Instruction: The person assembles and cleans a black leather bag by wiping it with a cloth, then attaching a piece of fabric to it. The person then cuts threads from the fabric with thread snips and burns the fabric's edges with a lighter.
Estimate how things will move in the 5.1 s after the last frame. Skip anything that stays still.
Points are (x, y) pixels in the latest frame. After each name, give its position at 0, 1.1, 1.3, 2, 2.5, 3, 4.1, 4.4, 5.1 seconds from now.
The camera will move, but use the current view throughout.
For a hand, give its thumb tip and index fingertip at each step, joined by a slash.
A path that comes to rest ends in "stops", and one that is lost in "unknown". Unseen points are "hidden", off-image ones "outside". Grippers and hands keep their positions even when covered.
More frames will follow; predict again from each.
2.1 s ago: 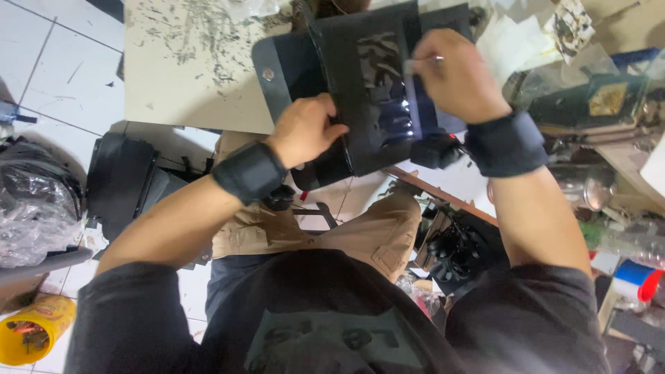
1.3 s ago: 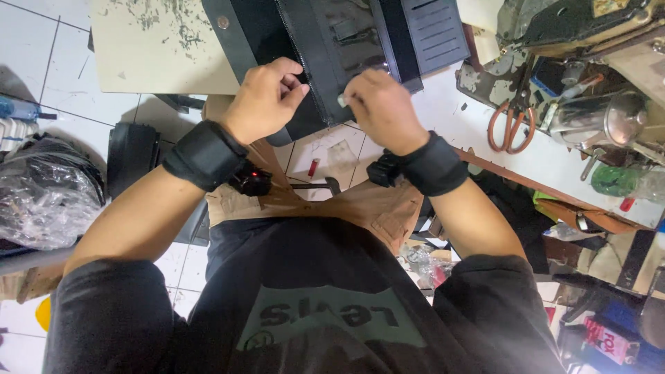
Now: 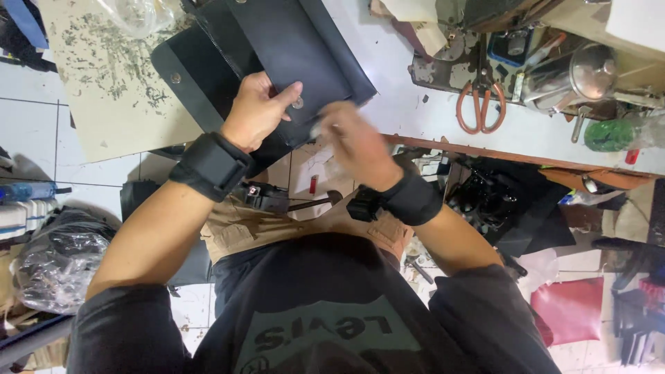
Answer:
black leather bag: (270, 62) (268, 69) (265, 89) (266, 102) (275, 102) (270, 100) (272, 88) stops
small whitish cleaning wad: (317, 130) (357, 90) (341, 141) (359, 83) (373, 40) (342, 27) (363, 23) (350, 39) (323, 72)
left hand: (300, 87)/(301, 86) (302, 98)/(304, 99) (279, 131)/(284, 130) (281, 146)/(280, 142) (282, 153)/(257, 149) (282, 150)/(274, 140) (300, 115)/(298, 110) (301, 114)/(296, 114) (294, 101)/(295, 92)
right hand: (326, 131)/(327, 125) (359, 92)/(364, 91) (344, 140)/(348, 137) (321, 25)/(321, 22) (377, 47)/(370, 36) (350, 29)/(352, 25) (372, 23)/(372, 16) (341, 32)/(335, 27) (336, 76)/(336, 73)

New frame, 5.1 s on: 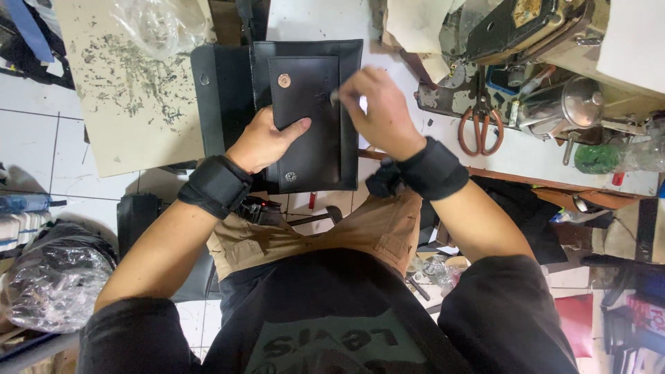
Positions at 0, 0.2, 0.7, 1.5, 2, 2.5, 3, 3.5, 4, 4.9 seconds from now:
black leather bag: (285, 112) (287, 109) (293, 103) (298, 80) (337, 36) (353, 29) (349, 36) (354, 47) (354, 68) (314, 88)
small whitish cleaning wad: (336, 97) (323, 70) hidden hidden hidden hidden hidden hidden hidden hidden
maroon sheet with pale backing: hidden hidden hidden (457, 72) (452, 67) (440, 62) (466, 61) (484, 39) (502, 38) hidden
left hand: (307, 122)/(307, 113) (310, 123)/(308, 120) (308, 112)/(309, 105) (284, 78)/(287, 67) (331, 95)/(330, 84) (330, 108)/(332, 67) (314, 19)/(274, 15) (320, 71)/(304, 44) (368, 94)/(375, 67) (326, 128)/(330, 109)
right hand: (348, 100)/(348, 97) (335, 70)/(334, 66) (446, 27)/(449, 27) (450, 84)/(474, 46) (450, 79)/(467, 64) (412, 78)/(442, 59) (443, 63)/(458, 47) (466, 41)/(485, 16) (481, 52)/outside (423, 75)/(421, 44)

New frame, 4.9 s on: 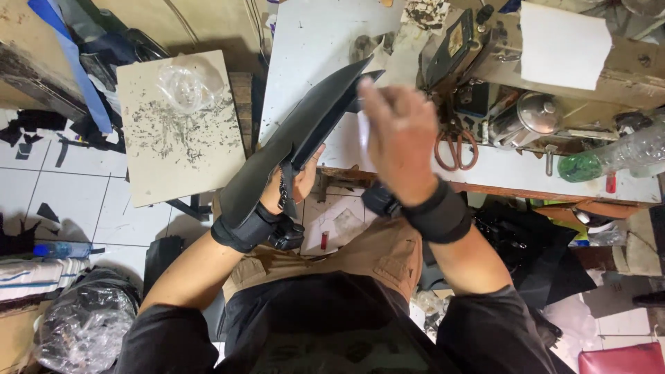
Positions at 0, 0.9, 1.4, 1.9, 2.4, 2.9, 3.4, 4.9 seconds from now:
black leather bag: (303, 130) (306, 123) (310, 119) (315, 117) (320, 119) (318, 123) (318, 117) (311, 107)
maroon sheet with pale backing: hidden (361, 102) (353, 98) (369, 85) (381, 82) (350, 114) (318, 146) (329, 116)
left hand: (315, 161)/(318, 145) (319, 148)/(318, 131) (321, 141)/(326, 126) (325, 140)/(330, 124) (325, 143)/(329, 130) (326, 142)/(327, 126) (319, 151)/(319, 147) (324, 135)/(332, 126)
right hand: (373, 104)/(364, 82) (362, 118)/(343, 93) (358, 120)/(337, 87) (368, 102)/(357, 70) (385, 102)/(371, 79) (343, 143)/(323, 132) (337, 159)/(305, 150) (334, 132)/(308, 111)

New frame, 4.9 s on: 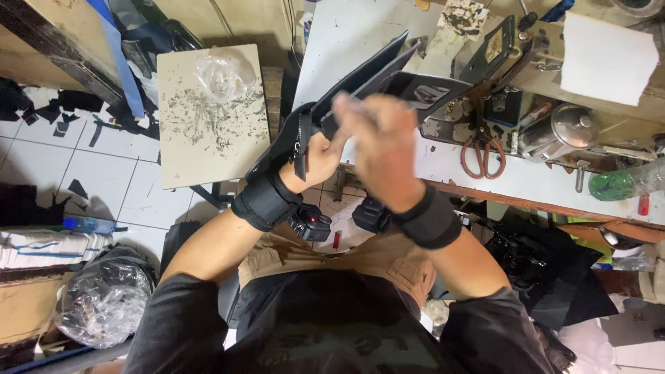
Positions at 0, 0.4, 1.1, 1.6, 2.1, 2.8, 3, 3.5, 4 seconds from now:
black leather bag: (338, 99) (335, 101) (348, 86) (356, 83) (350, 85) (343, 100) (342, 104) (341, 102) (352, 99)
maroon sheet with pale backing: (359, 106) (367, 88) (349, 101) (351, 106) (342, 102) (356, 102) (376, 96) (373, 93) (371, 91)
left hand: (348, 128)/(357, 119) (348, 123)/(359, 116) (328, 114)/(327, 125) (343, 107)/(336, 111) (311, 91)/(317, 110) (315, 104)/(322, 117) (313, 104)/(322, 116) (299, 101)/(307, 110) (299, 95)/(321, 91)
right hand: (362, 122)/(339, 98) (372, 113)/(349, 78) (350, 126)/(329, 95) (350, 129)/(326, 105) (348, 124)/(325, 94) (361, 117)/(343, 98) (381, 105)/(362, 90) (416, 91)/(399, 67) (371, 115)/(353, 78)

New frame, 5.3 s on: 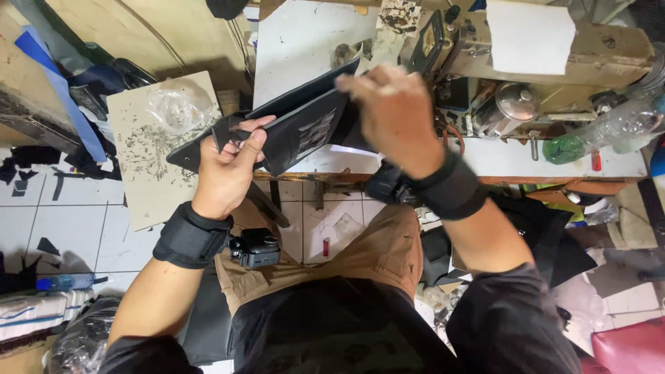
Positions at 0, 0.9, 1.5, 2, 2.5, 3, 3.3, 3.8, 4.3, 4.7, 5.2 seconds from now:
black leather bag: (296, 125) (289, 129) (285, 129) (287, 126) (291, 126) (294, 126) (292, 127) (292, 129) (293, 128) (299, 112) (275, 126)
maroon sheet with pale backing: (355, 83) (349, 70) (314, 100) (330, 84) (317, 90) (336, 79) (329, 87) (324, 91) (330, 89) (283, 129) (389, 72)
left hand: (261, 134)/(267, 128) (259, 129)/(267, 121) (253, 130)/(261, 128) (251, 129)/(258, 124) (252, 130)/(257, 124) (251, 134)/(259, 126) (253, 134)/(260, 129) (263, 138)/(271, 126) (268, 141)/(276, 145) (281, 148)/(281, 142) (233, 135)/(228, 149)
right hand: (370, 88)/(344, 82) (351, 88)/(337, 67) (313, 109)/(297, 92) (328, 97)/(312, 72) (321, 96)/(311, 74) (329, 102)/(322, 63) (313, 99)/(314, 72) (314, 99)/(309, 84) (319, 100)/(313, 79) (280, 146)/(265, 132) (390, 83)/(376, 69)

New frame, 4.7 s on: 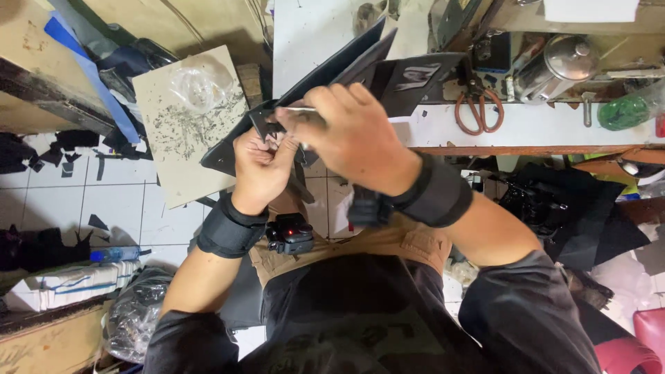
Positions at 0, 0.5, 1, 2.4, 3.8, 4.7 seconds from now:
black leather bag: (317, 91) (292, 107) (257, 104) (259, 107) (264, 128) (293, 132)
maroon sheet with pale backing: (300, 111) (418, 43) (309, 90) (369, 83) (312, 95) (287, 75)
left hand: (298, 131)/(299, 124) (248, 118)/(243, 133) (216, 78)/(210, 69) (210, 74)/(203, 65) (232, 37)/(244, 77) (257, 42)/(275, 71)
right hand: (297, 130)/(281, 115) (417, 56)/(402, 40) (322, 111)/(280, 107) (368, 106)/(345, 97) (326, 131)/(289, 111) (295, 95)/(278, 86)

